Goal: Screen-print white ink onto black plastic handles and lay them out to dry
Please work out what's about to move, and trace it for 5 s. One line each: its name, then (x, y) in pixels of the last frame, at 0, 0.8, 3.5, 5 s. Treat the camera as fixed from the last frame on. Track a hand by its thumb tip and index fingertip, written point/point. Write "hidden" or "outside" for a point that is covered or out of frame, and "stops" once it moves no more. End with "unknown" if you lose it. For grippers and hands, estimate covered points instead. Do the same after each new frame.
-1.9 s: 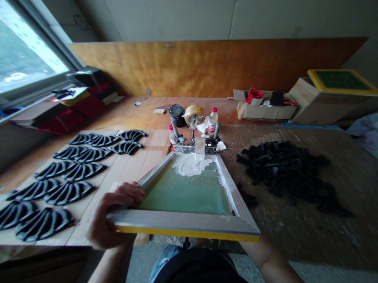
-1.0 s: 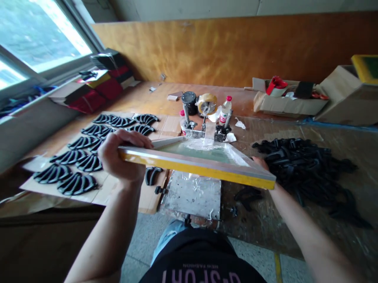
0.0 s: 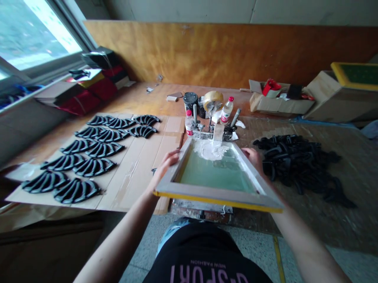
screen-printing frame with green mesh: (214, 173) (208, 178) (211, 179) (223, 147)
small wooden squeegee: (218, 134) (210, 164) (209, 132) (209, 132)
left hand: (178, 157)/(181, 154) (186, 177)/(184, 170) (178, 166)/(183, 164) (174, 135)/(182, 134)
right hand: (237, 152)/(235, 148) (213, 167)/(210, 169) (232, 155)/(232, 148) (234, 154)/(232, 152)

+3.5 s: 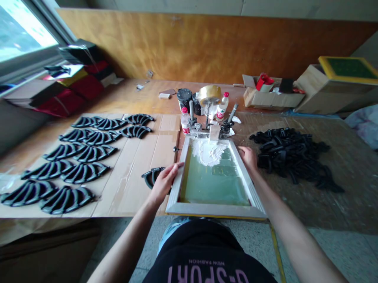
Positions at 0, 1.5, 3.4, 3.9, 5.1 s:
screen-printing frame with green mesh: (213, 176) (225, 144) (213, 173) (209, 175) (226, 139)
small wooden squeegee: (214, 134) (214, 134) (214, 134) (208, 152) (211, 124)
left hand: (178, 165)/(183, 163) (173, 134)/(180, 132) (176, 158)/(183, 158) (185, 172)/(183, 167) (170, 137)/(180, 135)
right hand: (231, 151)/(230, 144) (232, 150)/(231, 148) (240, 153)/(236, 154) (212, 155)/(210, 155) (220, 162)/(218, 156)

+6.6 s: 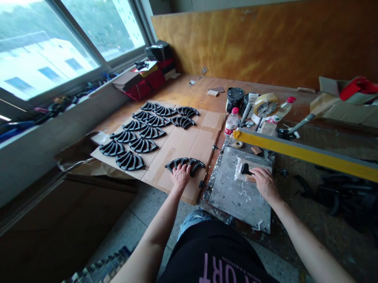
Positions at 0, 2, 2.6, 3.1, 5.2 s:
screen-printing frame with green mesh: (286, 149) (254, 178) (242, 186) (243, 187) (253, 185)
small wooden squeegee: (269, 129) (269, 129) (256, 166) (258, 172) (265, 140)
black plastic handle: (197, 167) (188, 134) stops
black plastic handle: (190, 165) (184, 133) stops
black plastic handle: (184, 163) (180, 133) stops
black plastic handle: (177, 164) (176, 132) stops
black plastic handle: (169, 167) (171, 133) stops
black plastic handle: (248, 170) hidden hidden hidden (196, 173)
left hand: (191, 166)/(188, 165) (225, 148)/(231, 154) (222, 175)/(220, 167) (224, 174)/(219, 165) (225, 159)/(228, 161)
right hand: (253, 175)/(248, 171) (295, 176)/(288, 173) (258, 168)/(255, 169) (254, 174)/(251, 172) (286, 174)/(279, 172)

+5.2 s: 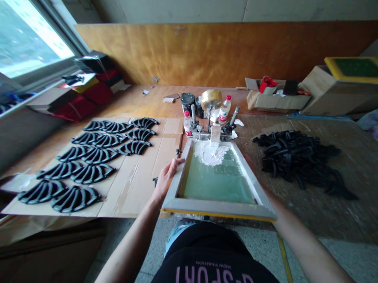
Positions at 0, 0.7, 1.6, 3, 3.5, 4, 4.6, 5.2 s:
screen-printing frame with green mesh: (215, 175) (211, 179) (224, 142) (232, 139) (232, 139) (215, 175) (212, 178) (213, 181)
small wooden squeegee: (215, 134) (213, 165) (212, 129) (212, 129) (212, 129) (212, 129) (208, 165) (213, 137)
black plastic handle: hidden hidden (212, 164) (138, 185) (147, 187) stops
black plastic handle: hidden hidden hidden (236, 159) (207, 163) hidden hidden hidden
left hand: (177, 161)/(184, 162) (186, 178)/(184, 171) (172, 137)/(180, 139) (148, 186)/(153, 193) (160, 164)/(160, 168) (176, 159)/(185, 160) (186, 176)/(184, 170) (181, 168)/(183, 164)
right hand: (235, 158)/(231, 158) (215, 167)/(213, 170) (224, 162)/(223, 156) (241, 165)/(242, 160) (212, 167)/(209, 164) (241, 148)/(240, 139) (216, 165)/(212, 166) (218, 140)/(218, 129)

